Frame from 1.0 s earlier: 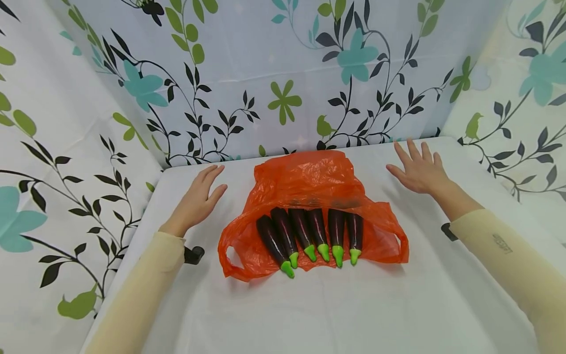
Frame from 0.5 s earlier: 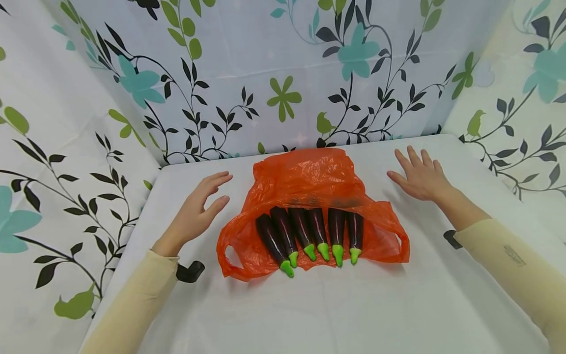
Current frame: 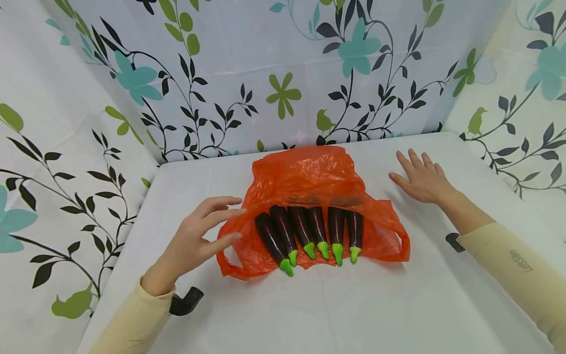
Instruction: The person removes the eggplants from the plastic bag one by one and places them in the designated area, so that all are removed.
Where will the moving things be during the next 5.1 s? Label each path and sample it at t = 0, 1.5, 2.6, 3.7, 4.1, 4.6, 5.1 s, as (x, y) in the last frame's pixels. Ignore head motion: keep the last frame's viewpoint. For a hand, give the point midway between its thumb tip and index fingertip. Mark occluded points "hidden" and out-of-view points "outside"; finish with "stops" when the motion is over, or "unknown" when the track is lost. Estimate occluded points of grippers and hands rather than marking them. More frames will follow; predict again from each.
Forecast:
left hand: (239, 225) (238, 241) (242, 243) stops

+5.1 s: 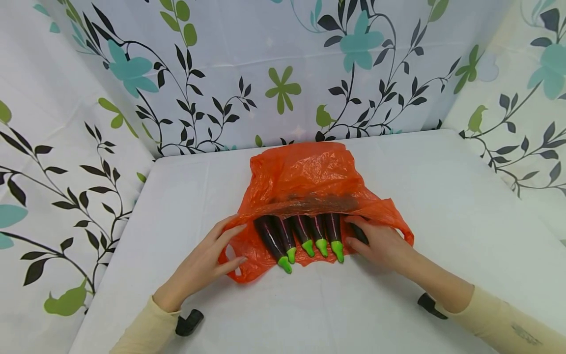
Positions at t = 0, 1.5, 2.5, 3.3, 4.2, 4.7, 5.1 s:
purple eggplant with green stem: (360, 234) (345, 245) (387, 175) (414, 165) (391, 164) stops
right hand: (341, 230) (331, 245) (382, 179) (404, 161) (382, 162) stops

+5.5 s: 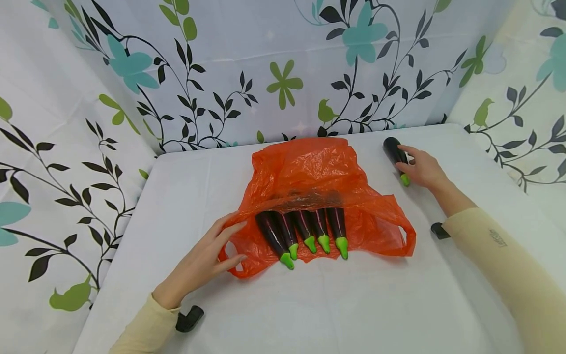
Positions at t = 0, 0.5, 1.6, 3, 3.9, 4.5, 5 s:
right hand: (391, 155) (392, 148) (346, 235) (331, 225) (327, 224) (329, 226) (331, 232)

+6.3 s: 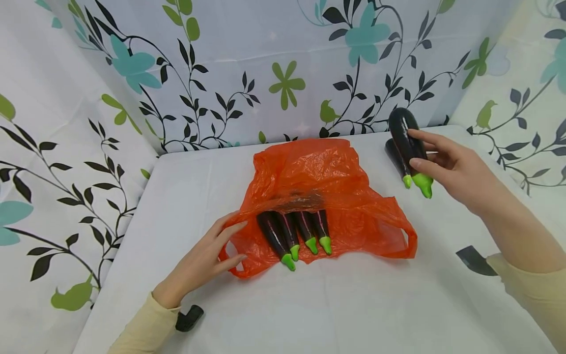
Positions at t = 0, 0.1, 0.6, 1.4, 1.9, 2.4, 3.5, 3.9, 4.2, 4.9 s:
purple eggplant with green stem: (410, 148) (419, 146) (434, 154) (423, 159) (421, 160) stops
right hand: (405, 150) (413, 145) (424, 145) (412, 153) (410, 154) (409, 153) (415, 139) (410, 156) (401, 182) (367, 219)

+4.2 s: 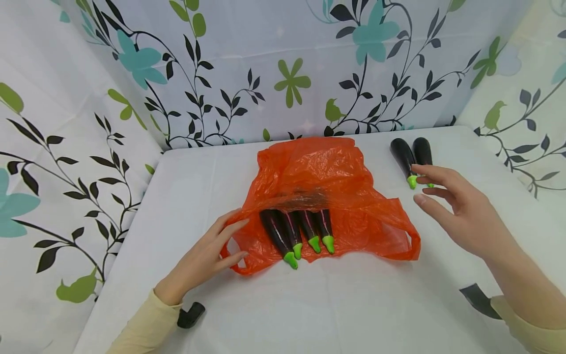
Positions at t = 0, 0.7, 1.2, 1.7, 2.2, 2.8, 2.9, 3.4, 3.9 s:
right hand: (407, 183) (372, 219) (353, 232) (337, 239) (325, 231) (320, 225) (319, 224) (316, 225) (314, 229)

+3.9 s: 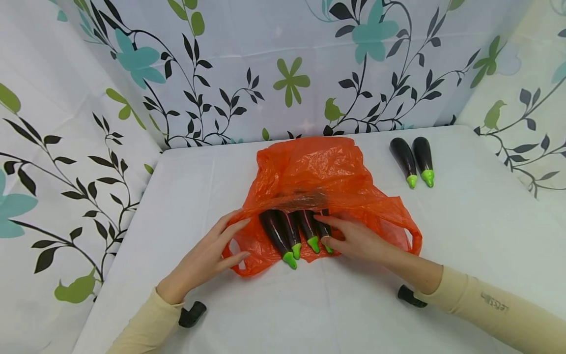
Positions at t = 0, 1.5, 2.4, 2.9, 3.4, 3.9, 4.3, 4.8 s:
purple eggplant with green stem: (323, 229) (335, 228) (383, 167) (442, 135) (445, 152) (441, 156) stops
right hand: (313, 229) (326, 234) (388, 184) (436, 135) (436, 150) (436, 157) stops

